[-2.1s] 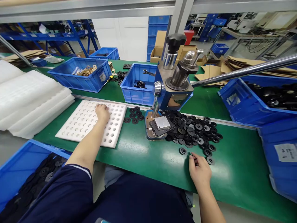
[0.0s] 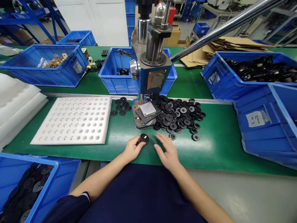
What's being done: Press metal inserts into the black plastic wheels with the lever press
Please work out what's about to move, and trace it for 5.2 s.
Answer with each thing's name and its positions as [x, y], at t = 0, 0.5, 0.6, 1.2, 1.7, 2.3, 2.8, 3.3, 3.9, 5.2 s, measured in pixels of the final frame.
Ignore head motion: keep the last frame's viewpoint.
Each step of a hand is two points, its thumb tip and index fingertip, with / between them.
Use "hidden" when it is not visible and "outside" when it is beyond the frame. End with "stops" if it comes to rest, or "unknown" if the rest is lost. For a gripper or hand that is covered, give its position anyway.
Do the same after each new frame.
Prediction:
metal insert: [145, 138] [141, 137] [141, 136] [144, 142] hidden hidden hidden [131, 109] [142, 98] hidden
flat black plastic disc: [144, 138] [141, 138] [141, 137] [143, 142] [143, 144] [143, 143] [143, 141] [140, 113] [144, 104] [147, 103]
black plastic wheel: [172, 136] [154, 142] [154, 142] [150, 143] [145, 144] [144, 143] [145, 142] [145, 115] [146, 108] hidden
left hand: [144, 142]/[144, 142] [145, 141]/[143, 140] [144, 140]/[143, 141] [145, 143]/[146, 143] [144, 145]/[147, 143] [142, 145]/[147, 143] [144, 143]/[143, 145] [140, 116]/[135, 111] [150, 102]/[145, 97] [151, 103]/[150, 102]
right hand: [156, 146]/[154, 136] [154, 145]/[154, 139] [152, 145]/[153, 137] [148, 145]/[150, 136] [142, 147]/[144, 140] [142, 146]/[144, 139] [144, 144]/[145, 137] [163, 142]/[159, 139] [205, 116]/[194, 112] unknown

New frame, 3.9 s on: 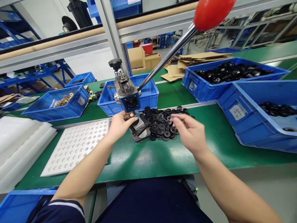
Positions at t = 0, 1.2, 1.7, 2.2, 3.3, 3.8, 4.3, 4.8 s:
press lever with red knob: [172, 54] hidden [168, 114] hidden [162, 114] [160, 116] [154, 74] [154, 74]
metal insert: [131, 115] hidden hidden hidden hidden hidden [140, 148] [143, 159]
flat black plastic disc: [134, 120] [137, 119] [136, 119] [137, 118] [138, 117] [137, 119] [138, 148] [141, 158]
black plastic wheel: [135, 122] hidden hidden hidden hidden hidden [138, 148] [141, 158]
left hand: [138, 117]/[134, 114] [140, 117]/[139, 117] [139, 118]/[138, 116] [140, 118]/[138, 117] [141, 118]/[136, 117] [142, 117]/[136, 117] [134, 145]/[135, 144] [139, 158]/[143, 158]

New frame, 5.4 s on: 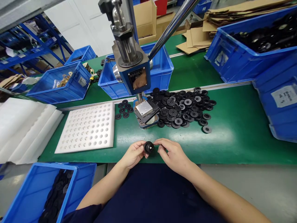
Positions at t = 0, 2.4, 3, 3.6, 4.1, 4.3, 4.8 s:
metal insert: [150, 148] [107, 76] hidden hidden hidden hidden hidden
flat black plastic disc: [148, 147] [112, 70] hidden hidden hidden hidden hidden
black plastic wheel: [149, 147] [114, 70] hidden hidden hidden hidden hidden
stacked metal support plates: [144, 109] [144, 109] [144, 109] [144, 109] [144, 109] [150, 109] [152, 106]
left hand: [145, 146]/[149, 146] [114, 74]/[110, 71] [133, 130]/[134, 127] [132, 131]/[134, 129] [134, 130]/[136, 128] stops
right hand: [161, 146]/[153, 146] [217, 129]/[228, 104] [114, 24]/[131, 37] [118, 28]/[132, 37] [154, 122]/[156, 97] [154, 124]/[156, 97] [150, 121]/[155, 116]

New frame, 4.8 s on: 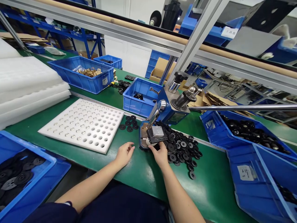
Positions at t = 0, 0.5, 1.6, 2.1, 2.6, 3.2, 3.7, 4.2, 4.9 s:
metal insert: hidden hidden hidden hidden [110, 105] [141, 154] [145, 163] [144, 162] [141, 158]
flat black plastic disc: hidden hidden hidden hidden hidden [171, 137] [157, 163] [148, 161] [141, 158]
black plastic wheel: hidden hidden hidden [163, 162] [163, 162] [163, 162] [163, 162] [163, 162] [151, 168]
left hand: [133, 146]/[134, 145] [133, 147]/[134, 145] [133, 142]/[133, 140] [110, 109]/[108, 109] [109, 105]/[109, 106] [143, 157]/[141, 151] [146, 167]/[147, 162] [144, 166]/[146, 162] [145, 161]/[144, 161]
right hand: [150, 145]/[154, 141] [163, 139]/[171, 130] [177, 158]/[186, 151] [179, 159]/[182, 154] [180, 159]/[182, 155] [168, 138]/[167, 135] [157, 164]/[157, 160] [148, 173]/[149, 159] [152, 171]/[151, 163]

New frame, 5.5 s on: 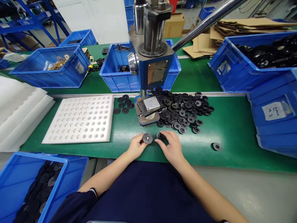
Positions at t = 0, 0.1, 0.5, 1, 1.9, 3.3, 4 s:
metal insert: [148, 138] [148, 139] hidden hidden [138, 95] [146, 96] hidden
flat black plastic disc: [148, 138] [147, 139] [147, 141] [148, 141] [147, 99] stops
black plastic wheel: [160, 136] [155, 139] [149, 141] [149, 141] [149, 100] hidden hidden
left hand: [149, 140]/[150, 138] [149, 140]/[150, 138] [149, 142]/[151, 140] [147, 142]/[151, 141] [147, 96]/[139, 95] [150, 100]/[150, 99] [151, 100]/[147, 100]
right hand: [156, 140]/[158, 133] [153, 142]/[155, 132] [147, 145]/[147, 137] [148, 144]/[147, 136] [164, 113]/[162, 105] unknown

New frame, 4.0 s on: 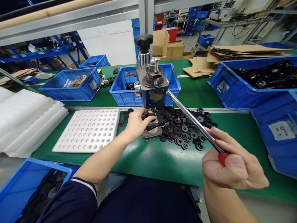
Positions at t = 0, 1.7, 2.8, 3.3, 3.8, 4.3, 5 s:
metal insert: hidden [139, 141] [150, 156] [151, 158] [151, 158] [145, 153] [136, 146]
flat black plastic disc: [149, 115] [137, 141] [149, 155] [149, 156] [148, 156] [127, 111] [134, 146]
black plastic wheel: hidden [138, 141] [150, 155] [151, 157] [150, 157] [129, 111] [135, 146]
left hand: [154, 116]/[150, 115] [133, 136]/[135, 138] [147, 150]/[147, 155] [148, 151]/[147, 158] [147, 151]/[145, 158] [130, 110]/[126, 114] [131, 142]/[132, 143]

